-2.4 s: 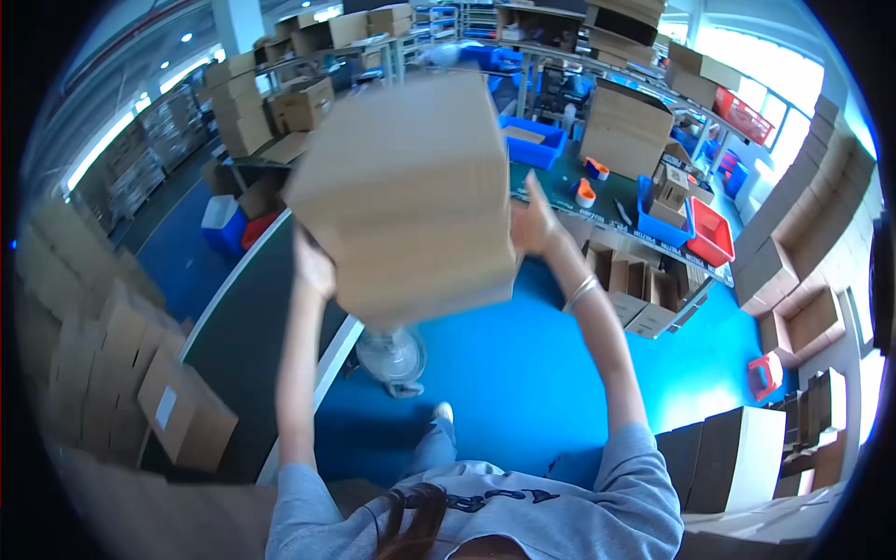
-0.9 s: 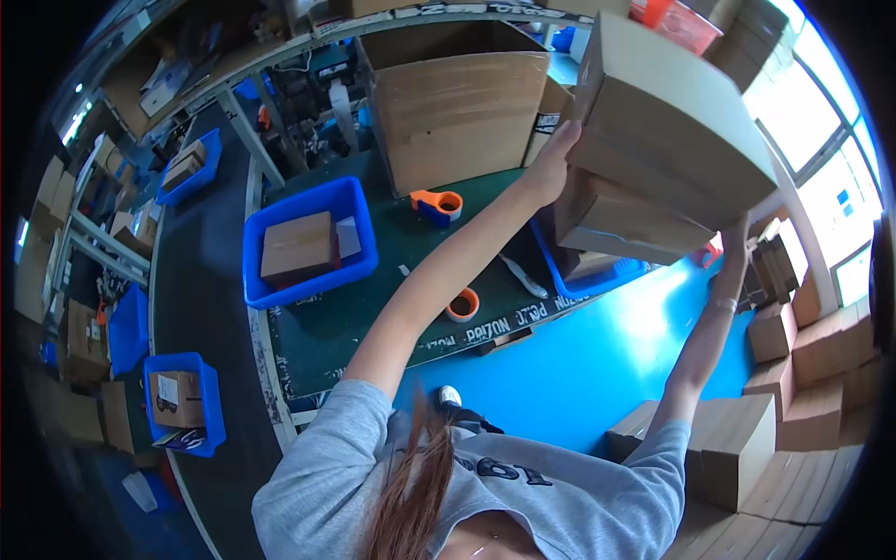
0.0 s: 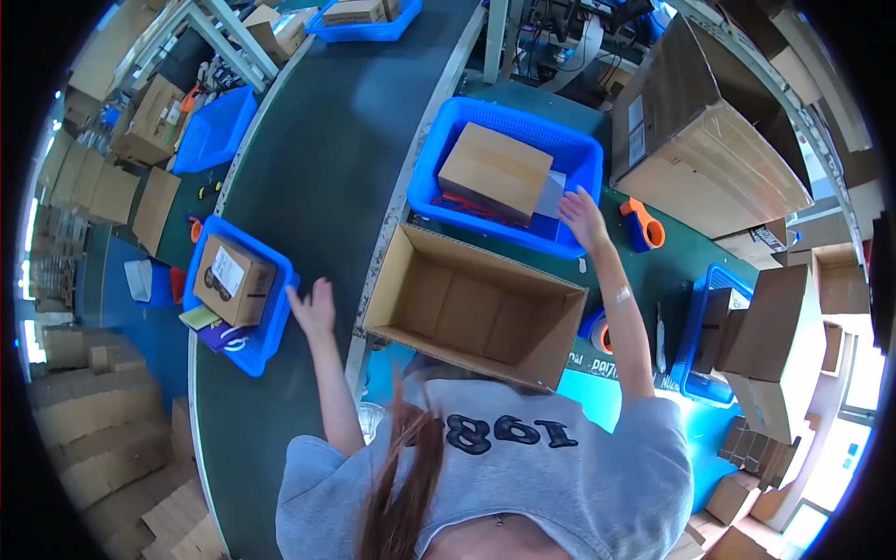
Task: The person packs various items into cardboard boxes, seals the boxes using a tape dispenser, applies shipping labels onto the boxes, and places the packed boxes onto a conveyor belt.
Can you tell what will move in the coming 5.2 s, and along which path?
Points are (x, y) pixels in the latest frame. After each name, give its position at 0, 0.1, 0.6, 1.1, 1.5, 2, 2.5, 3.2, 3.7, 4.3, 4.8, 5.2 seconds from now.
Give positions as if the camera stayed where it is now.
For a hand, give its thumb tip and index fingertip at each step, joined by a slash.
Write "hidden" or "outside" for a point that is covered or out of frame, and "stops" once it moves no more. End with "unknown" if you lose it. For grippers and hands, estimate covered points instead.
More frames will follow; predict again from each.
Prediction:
cardboard shipping carton: (473, 305) (473, 305) (473, 305) (473, 305) (473, 305) (491, 293) (492, 295) (489, 294) (492, 291) (484, 297) (481, 308) (483, 297)
brown product box with black logo: (496, 171) (496, 171) (507, 165) (579, 152) (487, 239) (485, 271) (503, 283) (503, 283) hidden hidden hidden hidden
flat red gift bag: (476, 210) (476, 210) (493, 199) (538, 181) hidden hidden hidden hidden hidden hidden hidden hidden
blue plastic basket: (241, 295) (241, 294) (288, 200) (416, 115) (415, 124) stops
small labelled cardboard box: (232, 280) (233, 278) (279, 184) (432, 102) stops
purple gift bag with green card: (214, 329) (215, 326) (230, 201) (388, 82) (382, 92) stops
orange and blue tape dispenser: (599, 332) (599, 332) (599, 332) (599, 332) (599, 332) (599, 332) (599, 332) (599, 332) (629, 295) (511, 306) (496, 306) (582, 332)
left hand: (293, 283)/(314, 284) (270, 289)/(284, 291) (305, 271)/(304, 268) (417, 168)/(423, 179) (441, 257)/(418, 194) (474, 326)/(464, 265) (430, 297)/(420, 249) (494, 300)/(487, 244) (500, 299)/(499, 252) (460, 291)/(469, 287) (429, 300)/(416, 263) (430, 308)/(416, 252)
right hand: (581, 188)/(566, 194) (556, 173)/(547, 182) (547, 163)/(544, 169) (632, 173)/(619, 175) (573, 270)/(584, 215) (512, 271)/(513, 235) (534, 271)/(525, 259) (542, 272)/(550, 249) (630, 297)/(626, 298) (526, 300)/(538, 315) (499, 297)/(527, 303) (583, 330)/(602, 331)

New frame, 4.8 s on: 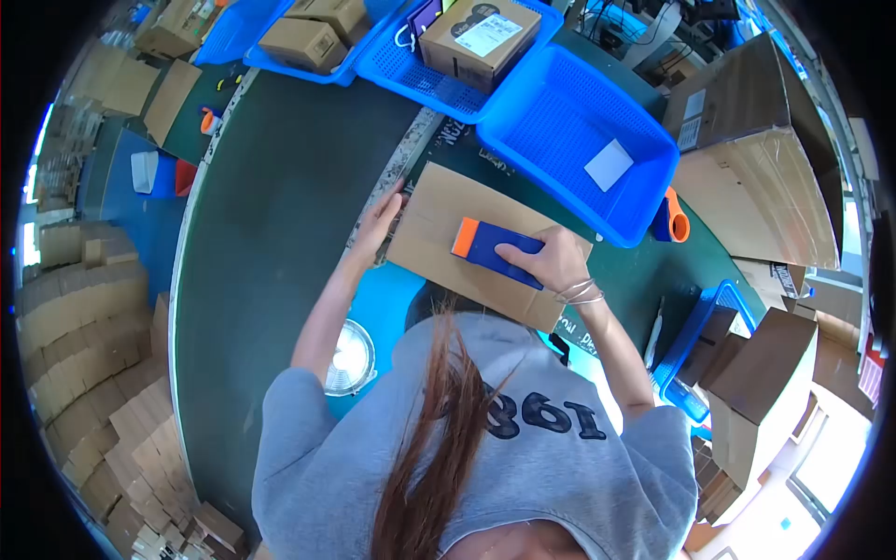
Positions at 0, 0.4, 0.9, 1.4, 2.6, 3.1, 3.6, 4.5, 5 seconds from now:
cardboard shipping carton: (483, 248) (486, 237) (492, 229) (480, 238) (480, 238) (480, 238) (480, 238) (480, 238) (470, 248)
blue plastic basket: (455, 59) (455, 59) (455, 59) (455, 59) (589, 111) (579, 130) stops
small labelled cardboard box: (480, 39) (480, 39) (480, 39) (480, 39) (611, 132) (593, 146) stops
purple gift bag with green card: (427, 15) (427, 15) (427, 15) (427, 15) (647, 89) (623, 94) stops
orange and blue tape dispenser: (500, 251) (578, 303) (616, 290) stops
white shipping label: (608, 165) (608, 165) (608, 165) (608, 165) (688, 230) (582, 259) (514, 300) (477, 275) (487, 265)
white label backing paper: hidden hidden hidden hidden hidden hidden hidden (438, 307) (392, 276)
left hand: (428, 226)/(423, 183) (428, 234)/(426, 172) (419, 185)/(428, 188) (422, 131)/(438, 140) (514, 76)/(516, 43) (609, 215)/(611, 219) (521, 236)/(525, 237) (436, 324)/(434, 328) (407, 248)/(418, 248)
right hand: (506, 243)/(534, 257) (583, 301)/(601, 308) (600, 246)/(565, 238) (631, 206)/(633, 202) (702, 243)/(693, 228) (623, 227)/(628, 213) (545, 250)/(546, 247) (522, 251)/(523, 251) (516, 231)/(537, 211)

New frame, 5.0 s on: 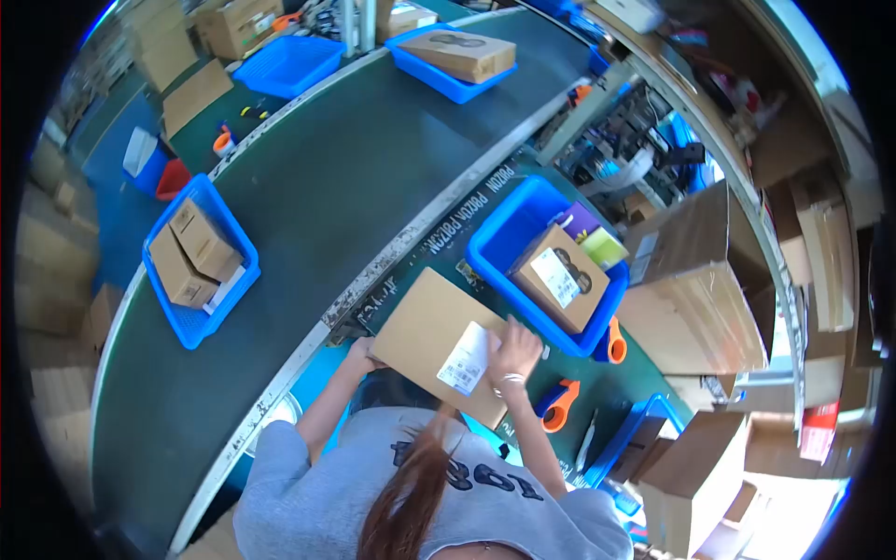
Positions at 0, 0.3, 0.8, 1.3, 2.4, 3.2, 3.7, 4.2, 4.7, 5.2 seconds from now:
cardboard shipping carton: (445, 346) (418, 334) (239, 377) stops
small labelled cardboard box: (560, 279) (560, 279) (560, 279) (560, 279) (507, 333) (496, 344) (445, 320) (454, 335) (465, 330) (474, 327)
white shipping label: (468, 358) (442, 357) (228, 386) stops
white label backing paper: (373, 354) (352, 336) (426, 272) (734, 253) hidden hidden hidden hidden hidden hidden
utility knife: (587, 442) (587, 442) (587, 442) (587, 442) (587, 442) (562, 327) (473, 281) (463, 332) (488, 322) (505, 290)
left hand: (383, 336)/(392, 338) (342, 318)/(352, 316) (415, 266)/(418, 259) (490, 290)/(495, 281) (494, 359)/(506, 339) (485, 368)/(498, 344) (416, 314)/(410, 297) (437, 326)/(426, 307) (465, 362)/(468, 340) (475, 363)/(476, 338)
right hand: (492, 336)/(511, 322) (515, 331)/(512, 340) (438, 259)/(428, 260) (754, 266)/(750, 266) (518, 356)/(546, 316) (559, 339)/(556, 342) (474, 300)/(481, 304) (472, 346)/(482, 350) (482, 341)/(501, 324) (506, 321)/(510, 314)

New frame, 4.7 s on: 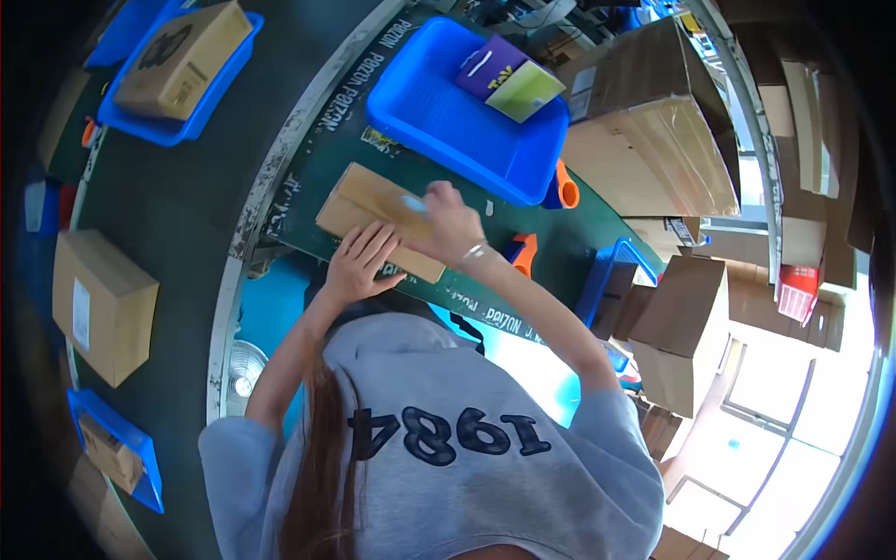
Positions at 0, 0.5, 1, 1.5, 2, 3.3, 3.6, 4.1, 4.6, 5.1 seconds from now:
small labelled cardboard box: (385, 223) (396, 217) (410, 235) (412, 222) (423, 219) (423, 229) stops
purple gift bag with green card: (510, 80) (510, 80) (510, 80) (510, 80) (510, 80) (510, 80) (514, 86) (544, 159) (597, 144) (627, 193)
utility knife: (413, 203) (424, 158) (435, 159) (371, 134) (481, 235) (569, 310) stops
blue plastic basket: (181, 77) (181, 77) (181, 77) (181, 77) (181, 77) (99, 254) (97, 281) (113, 301) (365, 51) (485, 100)
large flat Mar Tube box: (182, 62) (182, 62) (182, 62) (182, 62) (182, 62) (93, 255) (90, 286) (107, 316) (333, 36) (479, 76)
left hand: (397, 265)/(391, 237) (411, 261)/(402, 230) (423, 278)/(415, 248) (421, 282)/(416, 253) (430, 221)/(409, 230) (127, 242)/(137, 249) (127, 272)/(127, 273) (164, 349)/(158, 342) (242, 157)/(250, 127) (441, 33)/(443, 30)
right hand: (410, 233)/(430, 204) (435, 199)/(438, 188) (445, 204)/(443, 188) (394, 174)/(402, 158) (491, 241)/(507, 251) (586, 182)/(599, 181) (546, 88)/(572, 69) (573, 187)/(570, 187) (633, 191)/(624, 183) (669, 260)/(674, 248)

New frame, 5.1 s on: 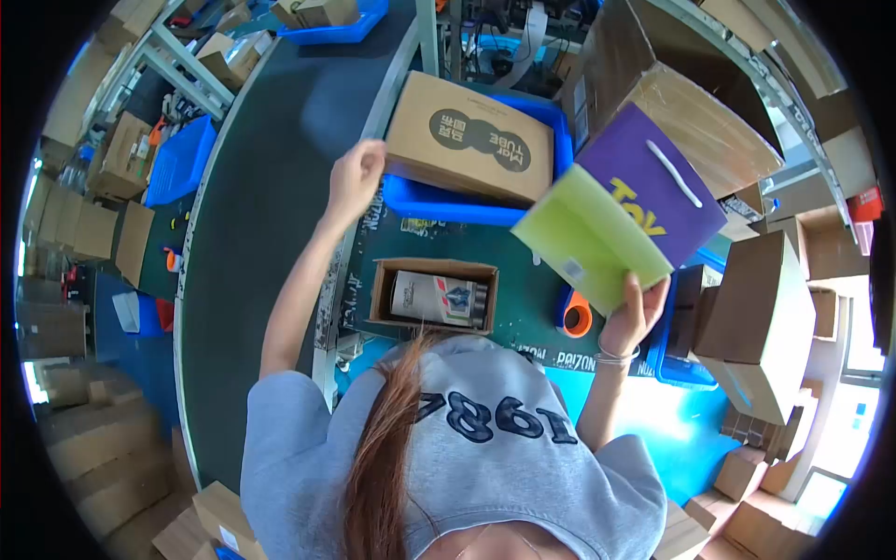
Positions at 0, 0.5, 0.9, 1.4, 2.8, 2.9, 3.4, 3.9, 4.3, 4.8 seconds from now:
small labelled cardboard box: (434, 295) (433, 307) (430, 305) (447, 304) (426, 297) (419, 301) (420, 305) (426, 303) (426, 306) (249, 312)
purple gift bag with green card: (620, 210) (433, 284) (405, 286) (431, 280) hidden hidden hidden hidden hidden hidden
orange and blue tape dispenser: (574, 311) (574, 311) (574, 311) (574, 311) (501, 282) (459, 295) (448, 304) (463, 313) (509, 334) (568, 312)
left hand: (385, 161)/(387, 156) (397, 328)/(386, 317) (420, 337)/(411, 319) (427, 336)/(421, 330) (438, 312)/(432, 268) (428, 307)/(423, 271) (351, 269)/(355, 269) (394, 319)/(392, 271) (422, 338)/(452, 281) (239, 339)/(253, 327)
right hand: (640, 275)/(651, 258) (474, 290)/(475, 281) (444, 294)/(441, 291) (444, 298)/(447, 288) (512, 286)/(511, 294) (471, 293)/(478, 302) (444, 307)/(469, 312) (458, 319)/(483, 325) (495, 332)/(517, 339) (486, 158)/(459, 189)

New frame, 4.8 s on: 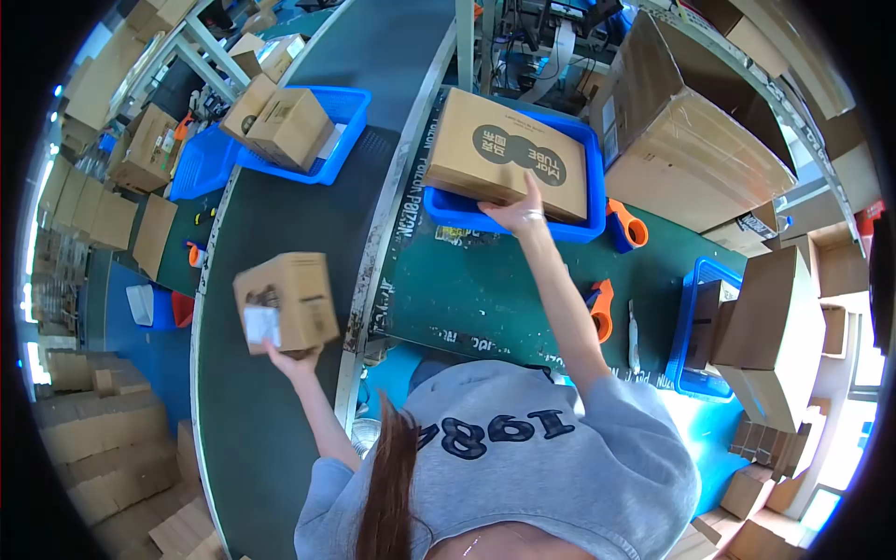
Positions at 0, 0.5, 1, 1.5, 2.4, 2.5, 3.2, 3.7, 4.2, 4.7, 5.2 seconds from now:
small labelled cardboard box: (286, 304) (248, 438) stops
utility knife: (633, 337) (633, 337) (633, 337) (549, 242) (477, 302) (521, 311) (443, 284) (463, 242) (603, 339) stops
large flat Mar Tube box: (508, 155) (475, 194) (476, 299) (467, 301) (449, 297) (463, 301) (461, 302) (463, 301) (467, 292) (470, 291) (455, 289)
bunch of small plastic accessory packets: hidden hidden (501, 185) (501, 185) (501, 185) (501, 185) (501, 185) (501, 185) (501, 185) (493, 181) (469, 258)
left hand: (272, 330)/(286, 320) (370, 303)/(295, 288) (463, 328)/(469, 311) (464, 326)/(464, 308) (461, 325)/(457, 311) (461, 326)/(457, 311) (464, 322)/(460, 306) (469, 327)/(453, 289) (471, 318)/(460, 271) (488, 323)/(465, 271) (486, 310)/(463, 268)
right hand: (524, 171)/(496, 199) (507, 231)/(522, 208) (606, 274)/(617, 264) (545, 256)/(548, 239) (482, 309)/(490, 305) (531, 317)/(540, 313) (474, 296)/(463, 273) (471, 264)/(484, 259) (621, 279)/(639, 289) (503, 202)/(513, 173) (494, 279)/(486, 261)

